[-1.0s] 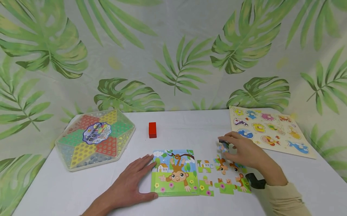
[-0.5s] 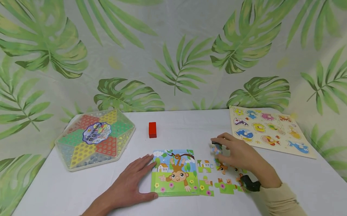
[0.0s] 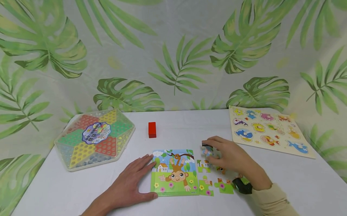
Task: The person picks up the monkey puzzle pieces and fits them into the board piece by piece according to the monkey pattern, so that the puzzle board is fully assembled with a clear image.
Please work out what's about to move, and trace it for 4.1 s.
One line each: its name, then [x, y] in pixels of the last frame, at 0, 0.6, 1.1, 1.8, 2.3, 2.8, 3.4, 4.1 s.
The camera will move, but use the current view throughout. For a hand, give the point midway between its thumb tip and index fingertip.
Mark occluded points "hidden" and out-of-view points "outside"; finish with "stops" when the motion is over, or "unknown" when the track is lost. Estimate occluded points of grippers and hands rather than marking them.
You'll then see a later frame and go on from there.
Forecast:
puzzle piece with branch and sky: [207, 151] [201, 152] [195, 153] [189, 155] [188, 157] stops
right hand: [206, 150] [201, 151] [195, 151] [189, 154] [187, 157] stops

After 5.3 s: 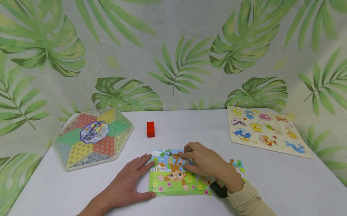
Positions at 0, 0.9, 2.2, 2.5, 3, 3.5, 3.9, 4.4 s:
right hand: [184, 160] [184, 160] [202, 163] stops

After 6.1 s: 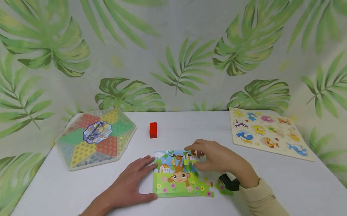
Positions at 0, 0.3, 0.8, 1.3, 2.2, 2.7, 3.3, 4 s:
puzzle piece with house and fence: [190, 158] [182, 153] [173, 159] [167, 165] [163, 171] [163, 171] [163, 171] [164, 169]
right hand: [192, 157] [183, 153] [175, 159] [170, 166] [167, 173] [166, 172] [167, 172] [194, 155]

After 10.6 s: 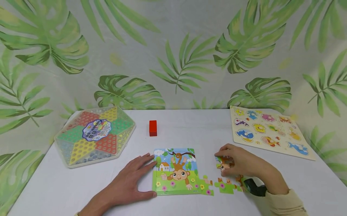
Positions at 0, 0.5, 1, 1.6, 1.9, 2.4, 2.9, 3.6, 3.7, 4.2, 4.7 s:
puzzle piece with monkey eye: [223, 164] [215, 161] [205, 156] [186, 165] [182, 168] [179, 170] stops
right hand: [218, 164] [213, 160] [203, 155] [185, 167] [183, 172] [176, 172] [175, 175] [177, 172] [178, 171] [193, 160] [214, 157]

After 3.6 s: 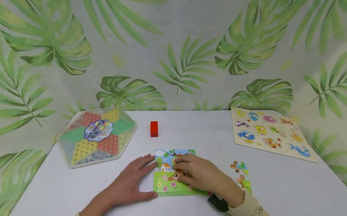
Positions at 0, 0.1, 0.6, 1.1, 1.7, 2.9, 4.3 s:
right hand: [177, 173] [179, 172] [193, 161] [214, 158] [230, 160] [235, 165] [235, 165]

